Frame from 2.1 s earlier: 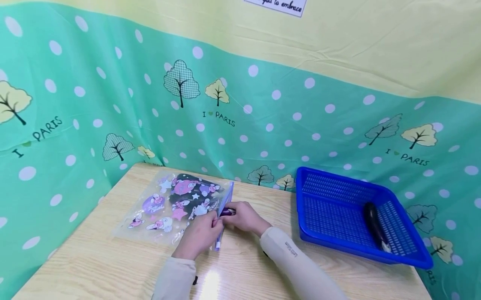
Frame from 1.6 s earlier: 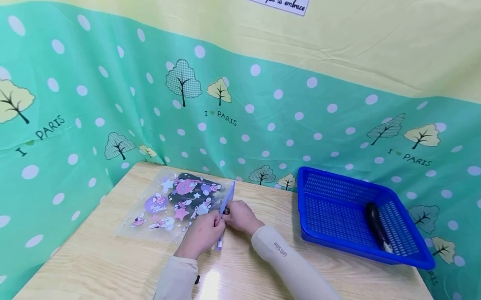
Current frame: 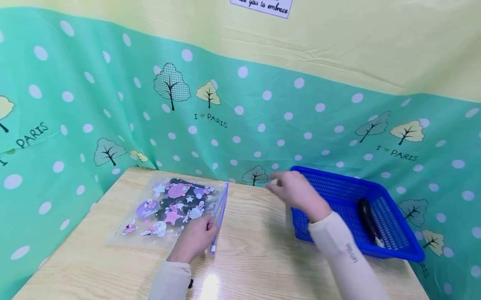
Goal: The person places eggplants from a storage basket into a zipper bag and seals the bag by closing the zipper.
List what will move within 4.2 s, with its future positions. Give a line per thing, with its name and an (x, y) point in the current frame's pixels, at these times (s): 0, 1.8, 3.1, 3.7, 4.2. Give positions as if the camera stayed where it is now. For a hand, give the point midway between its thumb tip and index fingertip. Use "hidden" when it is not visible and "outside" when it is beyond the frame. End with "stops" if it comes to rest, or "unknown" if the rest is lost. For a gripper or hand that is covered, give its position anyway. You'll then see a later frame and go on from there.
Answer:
dark purple eggplant: (368, 221) (331, 208) (313, 190) (316, 181) (305, 188)
right hand: (265, 187) (339, 215) (309, 190) (318, 181) (308, 189)

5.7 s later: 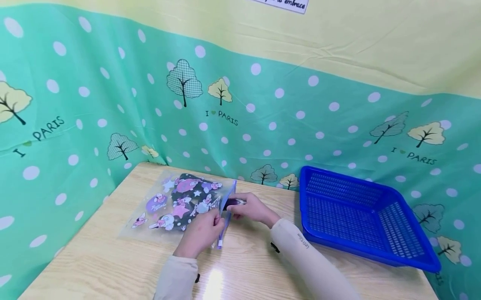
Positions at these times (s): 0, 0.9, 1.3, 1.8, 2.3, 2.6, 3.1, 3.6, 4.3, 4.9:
dark purple eggplant: (214, 205) (185, 223) (183, 226) (182, 226) (182, 230) (182, 230) (182, 230) (175, 221) (164, 219) (162, 219)
left hand: (217, 224) (216, 225) (217, 225) (217, 223) (222, 231) (222, 241) (218, 237) (211, 219) (203, 207) (200, 205)
right hand: (223, 206) (217, 214) (216, 215) (221, 216) (234, 211) (226, 228) (222, 230) (208, 216) (206, 205) (203, 203)

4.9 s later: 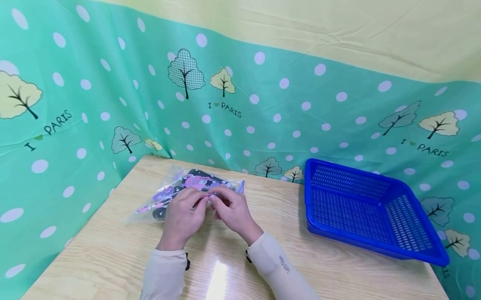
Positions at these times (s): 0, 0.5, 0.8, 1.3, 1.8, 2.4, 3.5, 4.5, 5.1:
dark purple eggplant: (165, 212) (164, 213) (161, 213) (161, 213) (162, 212) (155, 210) hidden hidden hidden
left hand: (203, 199) (202, 196) (199, 195) (202, 192) (202, 193) (193, 192) (178, 189) (158, 189) (191, 195)
right hand: (206, 197) (209, 195) (204, 192) (204, 191) (206, 193) (208, 191) (219, 186) (232, 179) (237, 176)

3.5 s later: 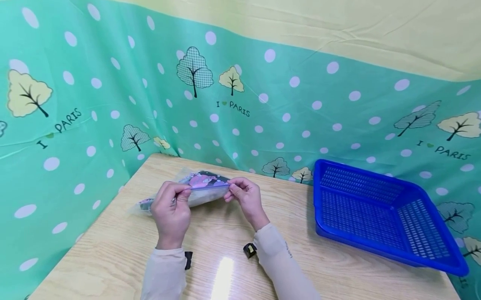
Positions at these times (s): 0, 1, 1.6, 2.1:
left hand: (186, 189) (165, 188) (198, 195) unknown
right hand: (226, 186) (240, 179) (244, 176) unknown

